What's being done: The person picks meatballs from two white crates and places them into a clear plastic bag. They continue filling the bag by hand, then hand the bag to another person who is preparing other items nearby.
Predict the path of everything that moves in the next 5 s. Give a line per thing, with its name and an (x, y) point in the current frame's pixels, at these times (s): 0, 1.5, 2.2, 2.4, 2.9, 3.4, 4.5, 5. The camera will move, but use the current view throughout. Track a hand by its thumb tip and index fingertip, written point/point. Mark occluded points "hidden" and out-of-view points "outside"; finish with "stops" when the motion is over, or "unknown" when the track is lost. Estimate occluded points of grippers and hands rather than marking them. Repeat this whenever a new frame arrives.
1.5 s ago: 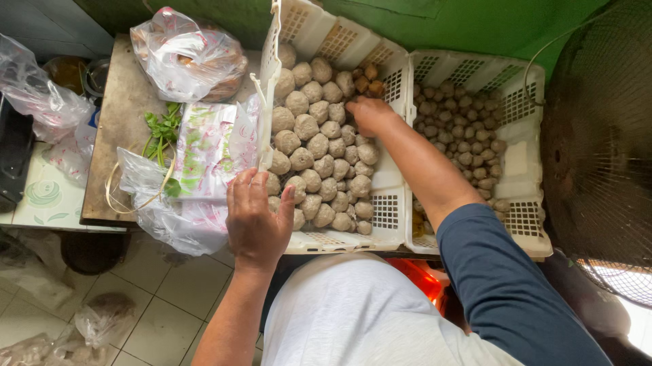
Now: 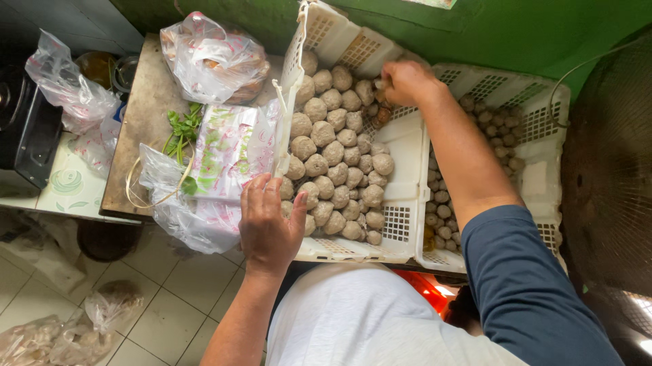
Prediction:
left hand: (304, 195)/(277, 180) (330, 220)/(322, 197) (309, 196)/(297, 183) (307, 192)/(291, 181) (318, 191)/(287, 179) (323, 193)/(288, 182) (319, 190)/(290, 173) (323, 189)/(291, 172)
right hand: (386, 88)/(385, 79) (488, 232)/(503, 231) (472, 215)/(491, 202) (482, 175)/(511, 154) (451, 186)/(457, 170) (429, 123)/(432, 102) (452, 139)/(471, 125) (497, 115)/(518, 108)

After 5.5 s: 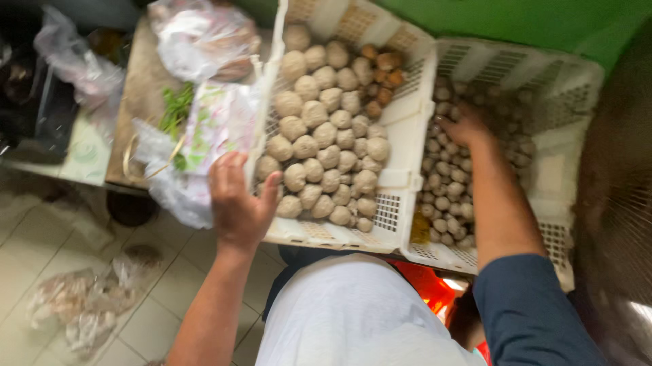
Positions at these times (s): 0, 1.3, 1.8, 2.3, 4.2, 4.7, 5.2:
left hand: (280, 173)/(247, 153) (309, 194)/(280, 166) (309, 203)/(285, 175) (306, 200)/(287, 171) (325, 193)/(297, 173) (351, 187)/(322, 170) (353, 191)/(330, 167)

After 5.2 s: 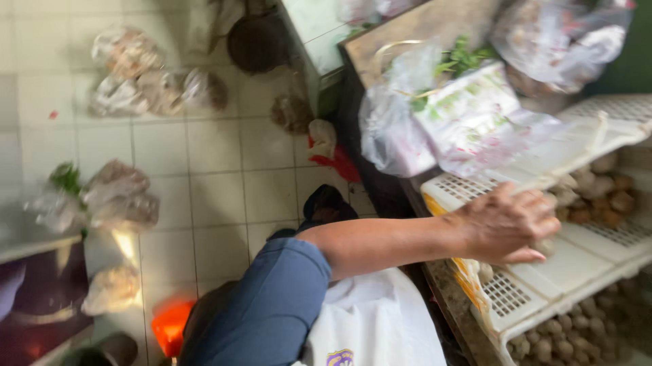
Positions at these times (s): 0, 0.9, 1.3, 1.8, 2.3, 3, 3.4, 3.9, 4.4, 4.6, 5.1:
left hand: (543, 254)/(541, 214) (616, 221)/outside outside (643, 120)/outside (627, 108)/outside (633, 107)/outside (629, 102)/(649, 76) (628, 113)/outside (635, 107)/outside (630, 107)/outside (628, 100)/(648, 76)

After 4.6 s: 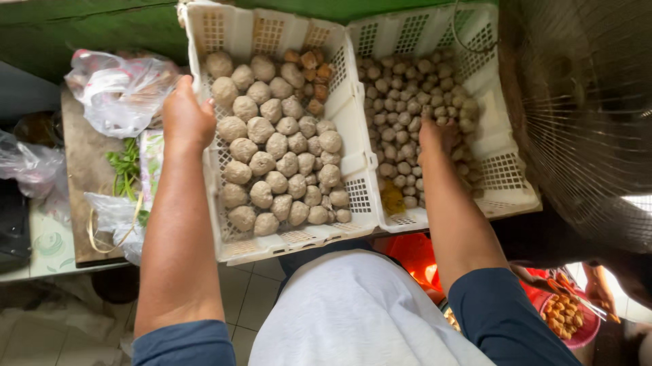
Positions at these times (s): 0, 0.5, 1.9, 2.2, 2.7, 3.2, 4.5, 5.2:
clear plastic bag with pink print: (155, 163) (155, 163) (155, 163) (155, 163) (155, 163) (155, 163) (155, 163) (178, 161)
left hand: (211, 102)/(193, 83) (203, 104)/(187, 89) (205, 99)/(186, 77) (201, 97)/(187, 80) (201, 98)/(185, 79) (209, 94)/(188, 81) (199, 219)/(191, 218) (172, 184)/(162, 176)
right hand: (423, 116)/(451, 118) (383, 133)/(389, 106) (419, 192)/(407, 188) (418, 203)/(398, 196) (446, 163)/(436, 157) (442, 170)/(440, 157) (432, 174)/(438, 165) (445, 160)/(454, 156)

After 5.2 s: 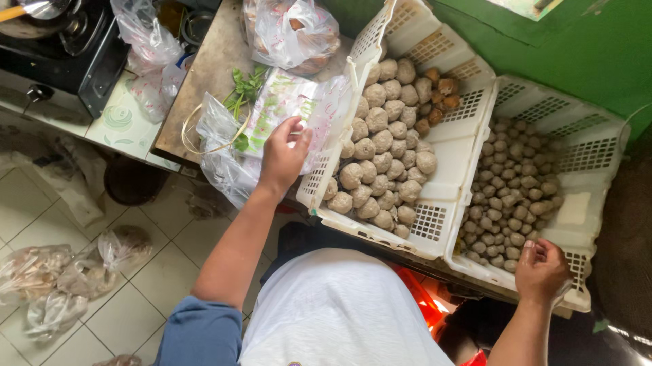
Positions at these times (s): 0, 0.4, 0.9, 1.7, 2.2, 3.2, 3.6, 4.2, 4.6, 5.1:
clear plastic bag with pink print: (324, 117) (305, 117) (308, 120) (326, 100) (338, 84) (366, 132) (424, 232) (513, 284) (488, 274) (478, 301)
left hand: (305, 132)/(299, 121) (301, 78)/(304, 87) (309, 100)/(310, 105) (336, 113)/(333, 109) (353, 103)/(356, 111) (313, 131)/(314, 113) (357, 168)/(359, 144) (450, 290)/(463, 242) (462, 251)/(456, 230) (436, 298)/(442, 295)
right hand: (529, 244)/(539, 245) (532, 244)/(539, 247) (532, 247)/(536, 248) (538, 250)/(542, 251) (530, 243)/(537, 244) (414, 153)/(400, 156) (510, 250)/(499, 241) (572, 306)/(559, 304) (560, 305)/(549, 292) (542, 321)/(534, 314)

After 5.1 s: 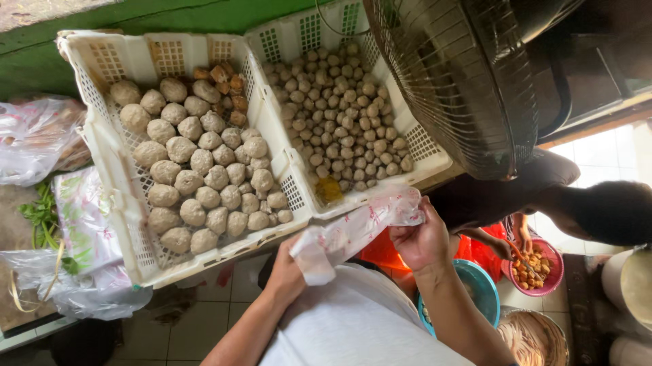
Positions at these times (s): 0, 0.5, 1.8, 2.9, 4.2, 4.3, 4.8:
clear plastic bag with pink print: (357, 229) (280, 283) (320, 270) (235, 183) (253, 175) (253, 174) (238, 165)
left hand: (325, 255)/(333, 246) (290, 285)/(288, 285) (317, 295)/(304, 301) (209, 200)/(207, 196) (242, 213)/(216, 174) (244, 214)/(217, 175) (238, 215)/(229, 178)
right hand: (422, 198)/(410, 198) (358, 262)/(358, 262) (351, 236)/(345, 239) (250, 148)/(247, 133) (370, 149)/(385, 132) (370, 149)/(384, 133) (366, 147)/(375, 139)

